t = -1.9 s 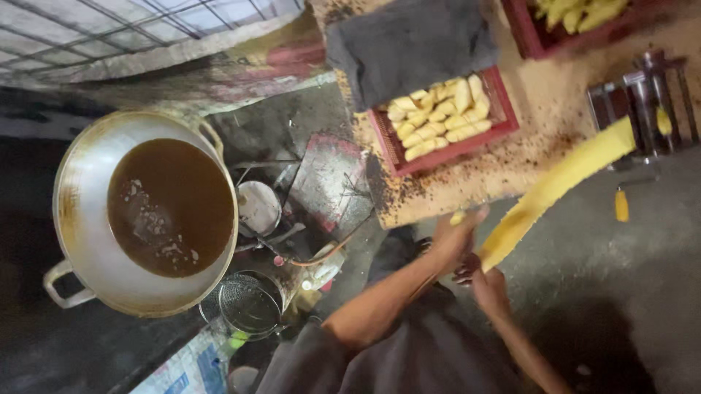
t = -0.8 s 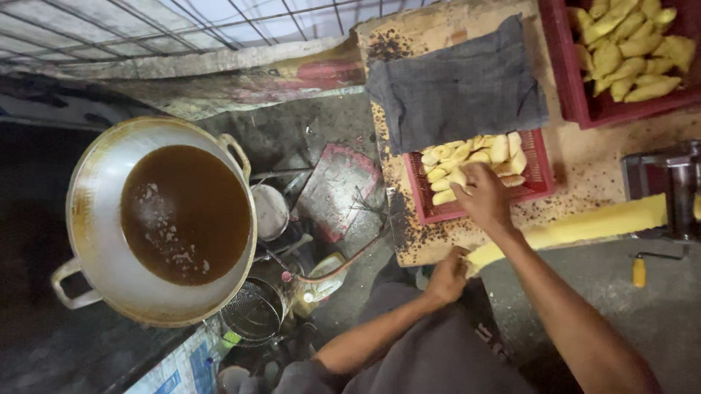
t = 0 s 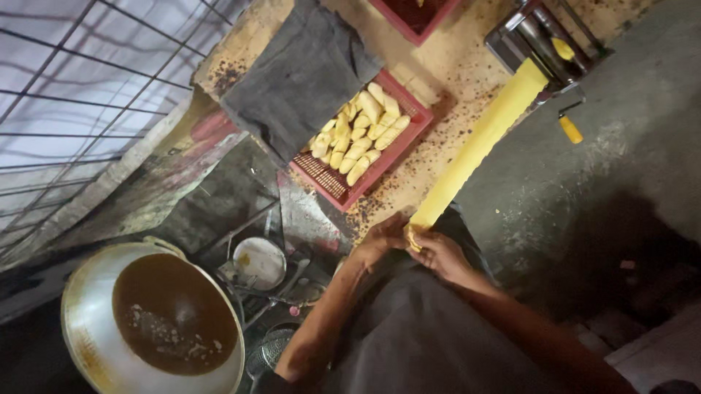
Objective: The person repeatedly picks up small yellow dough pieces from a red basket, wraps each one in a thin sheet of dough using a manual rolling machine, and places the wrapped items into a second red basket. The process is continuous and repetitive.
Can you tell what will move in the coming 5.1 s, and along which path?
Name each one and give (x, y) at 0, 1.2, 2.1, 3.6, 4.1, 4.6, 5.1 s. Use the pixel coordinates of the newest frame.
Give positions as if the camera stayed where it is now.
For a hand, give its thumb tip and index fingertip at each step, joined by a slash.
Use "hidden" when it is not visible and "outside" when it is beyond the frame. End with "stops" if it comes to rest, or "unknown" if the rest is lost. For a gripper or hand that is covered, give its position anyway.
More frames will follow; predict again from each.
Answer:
long yellow dough strip: (480, 142) (493, 147) (494, 140) (472, 150) stops
small yellow piece: (413, 236) (429, 243) (397, 225) hidden hidden hidden hidden
left hand: (403, 243)/(406, 218) (424, 226)/(430, 246) (417, 210)/(420, 223) (433, 208)/(420, 195) (435, 212)/(429, 198) (429, 213)/(424, 197) (427, 214)/(422, 202)
right hand: (419, 238)/(413, 236) (432, 244)/(427, 235) (443, 207)/(441, 217) (352, 180)/(349, 171) (325, 191)/(308, 176) (315, 186)/(303, 182) (319, 196)/(307, 179)

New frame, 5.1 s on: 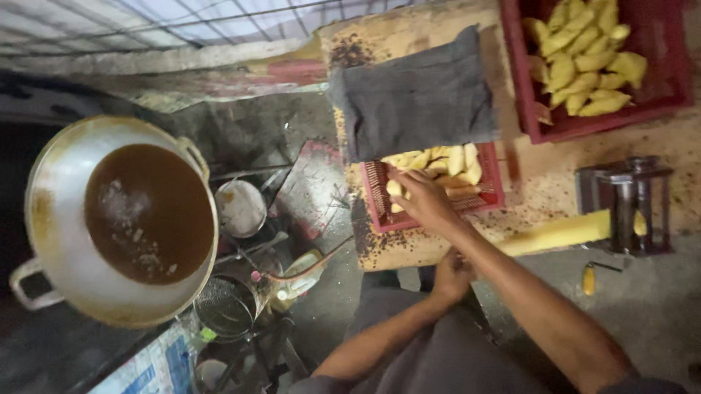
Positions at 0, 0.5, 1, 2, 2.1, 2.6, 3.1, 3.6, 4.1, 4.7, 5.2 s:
long yellow dough strip: (548, 234) (578, 223) (571, 240) (590, 241) (588, 239) (589, 224) (590, 209) (570, 218) (553, 237) (573, 226) (553, 233)
crank with yellow handle: (588, 280) (588, 280) (588, 280) (588, 280) (588, 280) (588, 280) (588, 280) (690, 290) (679, 294) stops
small yellow piece: (394, 188) (521, 255) (498, 265) (542, 262) (543, 259) (528, 251) hidden hidden hidden hidden hidden
left hand: (471, 267)/(473, 254) (492, 248)/(498, 247) (491, 268)/(495, 241) (567, 250)/(564, 265) (567, 250)/(558, 260) (542, 218)/(544, 231) (575, 151)/(569, 147) (592, 207)/(594, 193) (546, 241)/(546, 233) (520, 234)/(518, 230) (507, 242)/(508, 237)
right hand: (397, 201)/(395, 179) (522, 265)/(531, 254) (504, 269)/(499, 263) (546, 258)/(525, 255) (550, 250)/(517, 258) (562, 224)/(539, 228) (637, 265)/(638, 262) outside (561, 230)/(565, 210) (409, 201)/(396, 196) (424, 203)/(424, 187)

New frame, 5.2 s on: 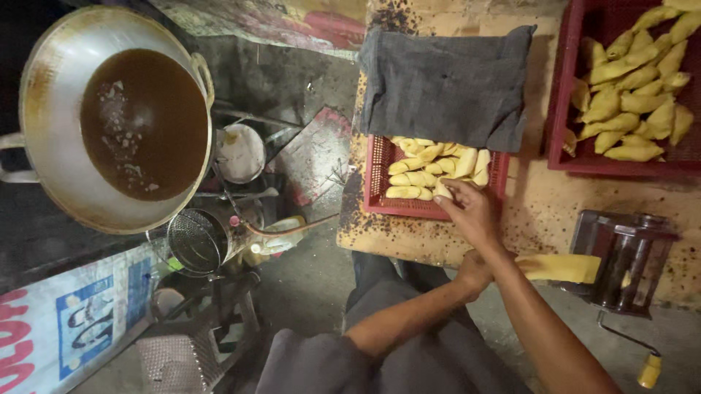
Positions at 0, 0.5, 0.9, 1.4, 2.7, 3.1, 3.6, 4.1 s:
long yellow dough strip: (556, 268) (559, 262) (605, 274) (578, 272) (600, 265) hidden hidden hidden
crank with yellow handle: (650, 371) (650, 371) (650, 371) (650, 371) (650, 371) (650, 371) (650, 371) (525, 309)
small yellow piece: (444, 190) (558, 264) (594, 288) (557, 294) (598, 269) (588, 258) (650, 143) outside
small yellow dough scrap: (688, 289) (688, 289) (688, 289) (688, 289) (688, 289) (688, 289) (688, 289) (578, 243)
left hand: (506, 263)/(509, 259) (509, 260)/(505, 265) (554, 271)/(562, 274) (541, 278)/(547, 258) (612, 266)/(595, 266) (587, 241)/(578, 244) (600, 151)/(613, 167) (573, 254)/(580, 243)
right hand: (439, 196)/(443, 180) (563, 272)/(559, 257) (557, 291)/(571, 284) (548, 287)/(535, 277) (583, 257)/(570, 248) (562, 276)/(537, 267) (641, 352)/(650, 349) (566, 308)/(580, 302)

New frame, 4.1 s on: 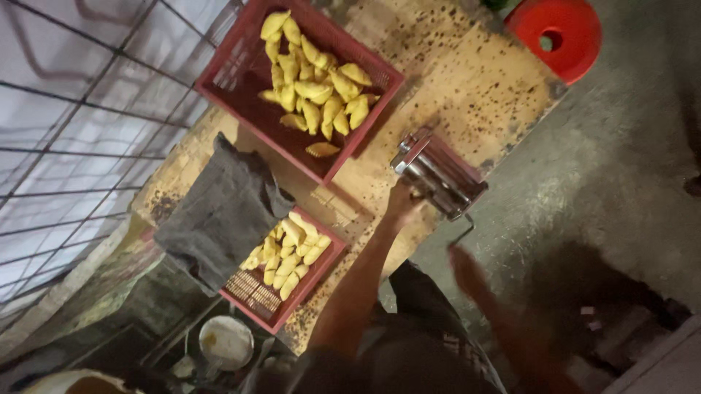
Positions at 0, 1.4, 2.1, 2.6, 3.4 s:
crank with yellow handle: (458, 258) (471, 233) stops
small yellow dough scrap: (416, 195) (382, 244) (373, 242) (368, 244) hidden
left hand: (432, 196)/(427, 185) (374, 236)/(374, 232) (365, 232)/(365, 224) (365, 234)/(366, 226) (380, 267)/(380, 237)
right hand: (468, 236)/(471, 222) (399, 235)/(400, 229) (396, 237)/(398, 227) (391, 237)/(391, 233) (396, 262)/(391, 240)

